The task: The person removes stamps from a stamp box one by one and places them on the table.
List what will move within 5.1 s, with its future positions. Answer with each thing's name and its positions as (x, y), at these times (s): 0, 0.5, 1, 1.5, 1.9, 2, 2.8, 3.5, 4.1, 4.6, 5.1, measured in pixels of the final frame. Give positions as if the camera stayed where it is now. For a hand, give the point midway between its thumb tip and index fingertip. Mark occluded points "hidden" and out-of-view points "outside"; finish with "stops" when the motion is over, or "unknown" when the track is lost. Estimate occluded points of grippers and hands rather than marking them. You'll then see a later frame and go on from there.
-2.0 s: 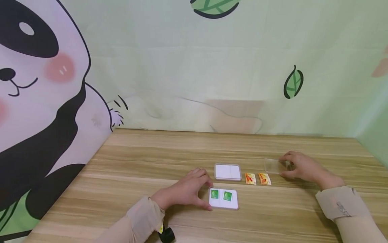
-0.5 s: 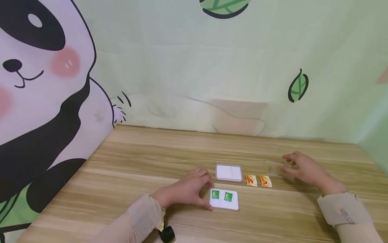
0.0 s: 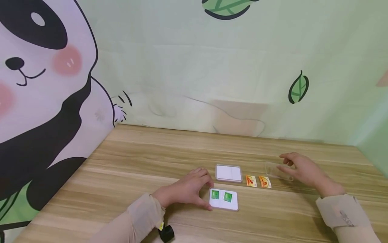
right hand: (269, 159) (265, 159) (261, 161) (255, 166) (249, 170) (247, 171) (233, 182) (226, 188) (223, 191) (224, 190) (225, 188)

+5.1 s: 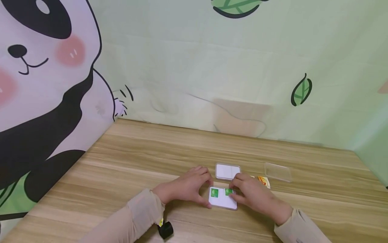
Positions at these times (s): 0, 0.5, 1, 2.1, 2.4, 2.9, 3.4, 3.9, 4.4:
green postage stamp: (229, 192) (229, 191) (229, 190) (232, 186) (234, 186) (238, 185) (242, 186) (247, 189) (251, 192)
right hand: (225, 187) (225, 186) (225, 185) (227, 182) (229, 181) (233, 180) (236, 182) (241, 184) (244, 188)

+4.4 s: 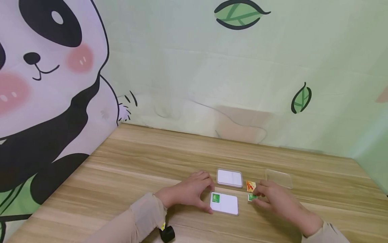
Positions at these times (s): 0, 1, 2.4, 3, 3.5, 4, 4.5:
right hand: (246, 193) (248, 197) (248, 196) (245, 194) (239, 192) (233, 191) (228, 191)

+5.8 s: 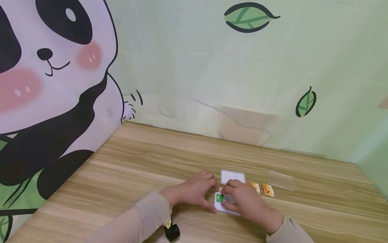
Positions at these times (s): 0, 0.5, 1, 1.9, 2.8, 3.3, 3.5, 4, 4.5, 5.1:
green postage stamp: (220, 198) (220, 198) (221, 197) (221, 197) (229, 196) (235, 195) (238, 195) (246, 196) (257, 197) (264, 199)
right hand: (218, 193) (218, 193) (218, 191) (219, 191) (226, 190) (233, 189) (234, 190) (241, 190) (251, 192) (257, 194)

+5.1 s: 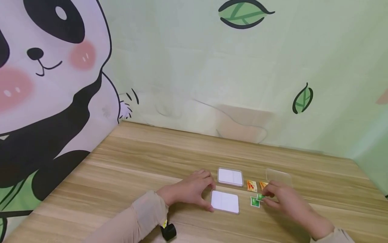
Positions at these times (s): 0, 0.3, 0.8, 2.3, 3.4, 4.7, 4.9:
green postage stamp: (261, 197) (264, 199) (266, 202) stops
right hand: (254, 192) (258, 193) (259, 197) (259, 198) (260, 195) (263, 180) (264, 178)

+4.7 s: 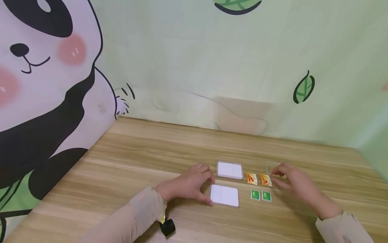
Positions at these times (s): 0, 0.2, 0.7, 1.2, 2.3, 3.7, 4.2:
right hand: (263, 173) (264, 171) (265, 169) (269, 167) stops

